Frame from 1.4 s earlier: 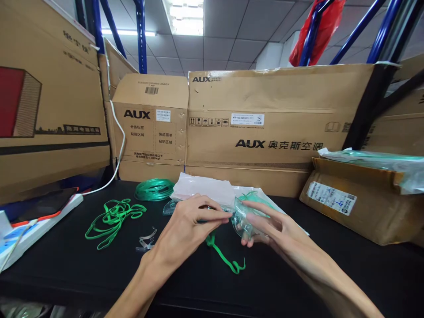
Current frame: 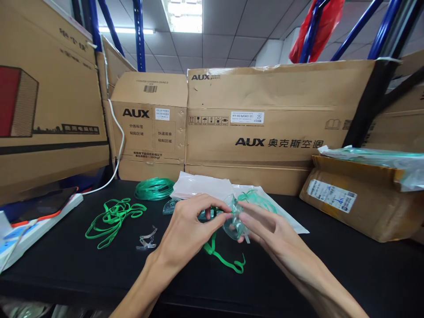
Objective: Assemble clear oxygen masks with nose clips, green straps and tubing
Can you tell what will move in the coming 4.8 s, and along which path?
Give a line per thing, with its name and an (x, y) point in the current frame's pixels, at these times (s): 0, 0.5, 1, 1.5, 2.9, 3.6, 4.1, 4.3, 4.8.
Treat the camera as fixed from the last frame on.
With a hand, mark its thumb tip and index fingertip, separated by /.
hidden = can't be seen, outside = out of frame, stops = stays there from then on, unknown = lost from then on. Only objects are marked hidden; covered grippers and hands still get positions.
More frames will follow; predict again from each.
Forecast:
clear oxygen mask: (235, 222) (236, 223) (242, 221) (241, 217) (239, 218) (242, 212) (234, 215) (233, 217) (240, 221)
green elastic strap: (222, 258) (222, 258) (221, 263) (223, 257) (246, 268) (227, 224) (216, 229) (216, 230) (220, 234)
left hand: (226, 214)/(232, 214) (227, 215)/(232, 215) (237, 223)/(243, 212) (229, 219)/(238, 212) (261, 289)/(255, 266) (227, 209)/(228, 214) (220, 208)/(225, 209) (219, 205)/(223, 209) (222, 211)/(229, 214)
right hand: (239, 210)/(233, 199) (238, 217)/(235, 216) (240, 214)/(239, 218) (257, 210)/(255, 217) (239, 210)/(239, 209) (249, 215)/(249, 205) (236, 221)/(231, 202) (239, 220)/(233, 204) (241, 226)/(236, 209)

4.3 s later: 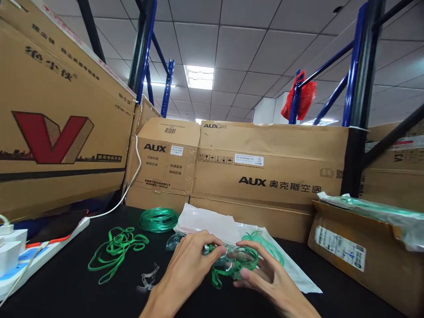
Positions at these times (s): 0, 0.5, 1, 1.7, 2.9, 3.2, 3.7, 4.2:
clear oxygen mask: (237, 261) (244, 265) (238, 269) (241, 267) (254, 278) stops
green elastic strap: (220, 274) (224, 278) (219, 284) (232, 276) (233, 261) (238, 265) (240, 269) (239, 270)
left hand: (224, 246)/(227, 250) (226, 253)/(233, 257) (222, 261)/(228, 266) (228, 259)/(240, 257) (248, 270)/(251, 256) (243, 269)/(251, 259) (241, 271)/(253, 261) (242, 271)/(254, 262)
right hand: (243, 264)/(237, 246) (245, 270)/(240, 252) (234, 279)/(229, 260) (240, 271)/(234, 257) (251, 261)/(245, 262) (251, 261)/(247, 264) (254, 262)/(249, 265) (253, 265)/(250, 269)

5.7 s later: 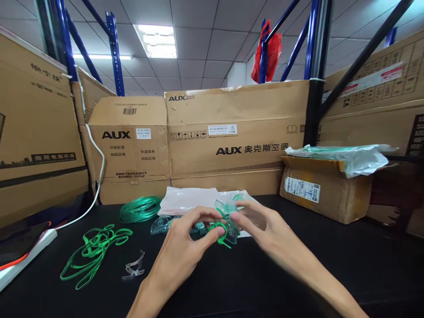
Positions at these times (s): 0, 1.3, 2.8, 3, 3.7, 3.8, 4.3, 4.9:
clear oxygen mask: (229, 224) (224, 251) (222, 248) (226, 249) (250, 233) (253, 233) (268, 237) (268, 237)
green elastic strap: (220, 235) (211, 263) (213, 261) (213, 261) (238, 246) (259, 232) stops
coil of green tubing: hidden hidden (151, 166) (167, 152) (212, 277) (212, 275) (214, 275) (211, 266)
left hand: (221, 228)/(222, 219) (192, 269)/(190, 274) (148, 153)/(145, 158) (156, 142)/(156, 146) (173, 256)/(189, 251) (173, 248)/(184, 251) (174, 272)/(180, 282) (205, 278)/(205, 279)
right hand: (231, 211)/(232, 210) (228, 256)/(219, 240) (227, 255)/(218, 240) (233, 256)/(223, 239) (240, 228)/(237, 227) (227, 230)/(227, 238) (214, 234)/(213, 226) (220, 252)/(222, 257)

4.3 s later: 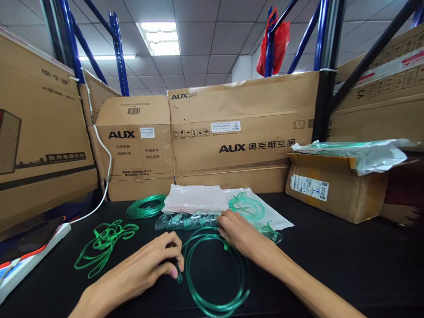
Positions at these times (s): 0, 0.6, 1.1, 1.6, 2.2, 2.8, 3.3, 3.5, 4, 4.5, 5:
clear oxygen mask: (272, 235) (272, 235) (272, 235) (272, 235) (257, 235) (256, 198) (239, 212) (241, 226) (244, 232) (236, 233) (236, 236)
green elastic strap: (264, 231) (264, 231) (264, 231) (264, 231) (242, 243) (248, 224) (241, 228) (243, 241) (246, 250) (239, 253) (234, 250)
coil of green tubing: (216, 270) (213, 262) (209, 265) (219, 264) (219, 262) (218, 265) (217, 265) (216, 265) (216, 264) (216, 264) (213, 269)
left hand: (177, 266)/(182, 276) (207, 273)/(206, 274) (206, 282)/(205, 282) (221, 252)/(219, 259) (218, 242)/(217, 249) (219, 229)/(217, 242) (217, 228)/(218, 238) (216, 227)/(218, 234) (213, 225)/(216, 232) (216, 232)/(218, 228) (215, 228)/(218, 227)
right hand: (217, 231)/(216, 223) (222, 248)/(223, 254) (224, 246)/(211, 228) (264, 206)/(264, 215) (253, 241)/(254, 229) (258, 189)/(252, 196) (234, 211)/(237, 210) (230, 230)/(229, 218) (233, 237)/(229, 224) (225, 233)/(235, 241) (224, 233)/(232, 244)

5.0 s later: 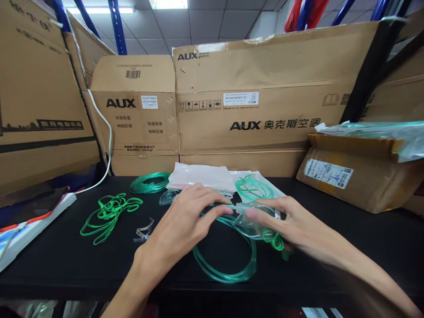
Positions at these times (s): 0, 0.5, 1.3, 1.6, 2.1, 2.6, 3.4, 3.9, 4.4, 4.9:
clear oxygen mask: (253, 218) (254, 219) (253, 220) (252, 222) (252, 220) (249, 219) (248, 219) (249, 219) (243, 228) (248, 220)
left hand: (228, 208)/(231, 208) (225, 206)/(232, 211) (225, 211)/(227, 213) (226, 211)/(230, 220) (227, 209)/(233, 213) (225, 208)/(230, 209) (221, 204)/(227, 208) (218, 204)/(226, 213) (219, 198)/(222, 218) (220, 211)/(219, 226)
right hand: (238, 214)/(244, 226) (239, 214)/(247, 225) (236, 217)/(242, 226) (238, 217)/(241, 226) (238, 214)/(244, 224) (235, 211)/(244, 226) (236, 209)/(246, 227) (236, 211)/(249, 227) (225, 234)/(230, 234) (232, 227)/(231, 214)

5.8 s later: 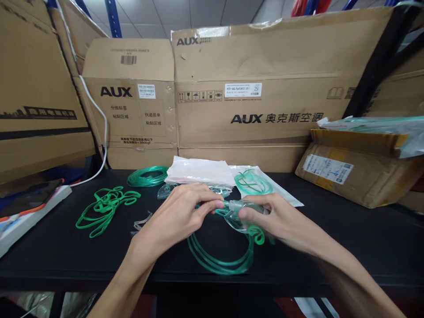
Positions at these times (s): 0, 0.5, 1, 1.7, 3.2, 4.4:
green elastic strap: (256, 234) (255, 235) (258, 236) (254, 240) (248, 237) (260, 232)
left hand: (222, 202)/(224, 207) (223, 205)/(226, 204) (220, 200)/(226, 204) (218, 203)/(224, 211) (216, 208)/(226, 214) (217, 198)/(230, 197)
right hand: (232, 212)/(240, 223) (231, 210)/(248, 223) (233, 209)/(244, 225) (233, 215)/(241, 227) (232, 216)/(229, 224) (234, 201)/(238, 221)

